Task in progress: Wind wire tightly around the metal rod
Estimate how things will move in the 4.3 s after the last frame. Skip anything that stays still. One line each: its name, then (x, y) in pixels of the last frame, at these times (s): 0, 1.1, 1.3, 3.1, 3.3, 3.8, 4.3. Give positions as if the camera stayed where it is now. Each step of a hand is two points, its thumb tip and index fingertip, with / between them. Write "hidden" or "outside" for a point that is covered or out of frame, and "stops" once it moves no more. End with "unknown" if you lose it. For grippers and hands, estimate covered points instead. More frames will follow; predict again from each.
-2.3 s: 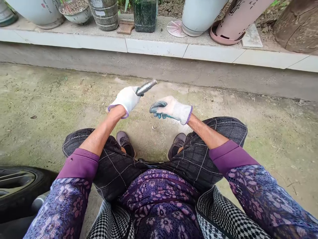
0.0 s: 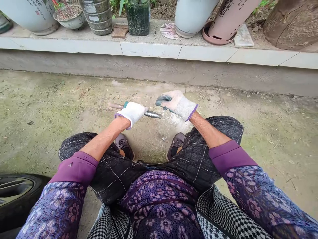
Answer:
metal rod with wire coil: (135, 110) (105, 74) (99, 71) (111, 80) (136, 87) (131, 90) (143, 106)
thin metal wire: hidden hidden hidden (152, 74) (158, 81) (153, 84) (154, 100)
short thin stick: (163, 139) (158, 112) (155, 108) (165, 117) stops
left hand: (137, 112)/(141, 113) (105, 55)/(111, 59) (97, 53)/(105, 49) (115, 56)/(117, 64) (150, 76)/(149, 79) (146, 91)/(149, 86) (148, 109)/(148, 112)
right hand: (159, 103)/(157, 106) (150, 81)/(151, 84) (155, 84)/(156, 87) (186, 82)/(180, 78) (170, 77)/(163, 69) (162, 95)/(156, 98) (156, 97)/(155, 100)

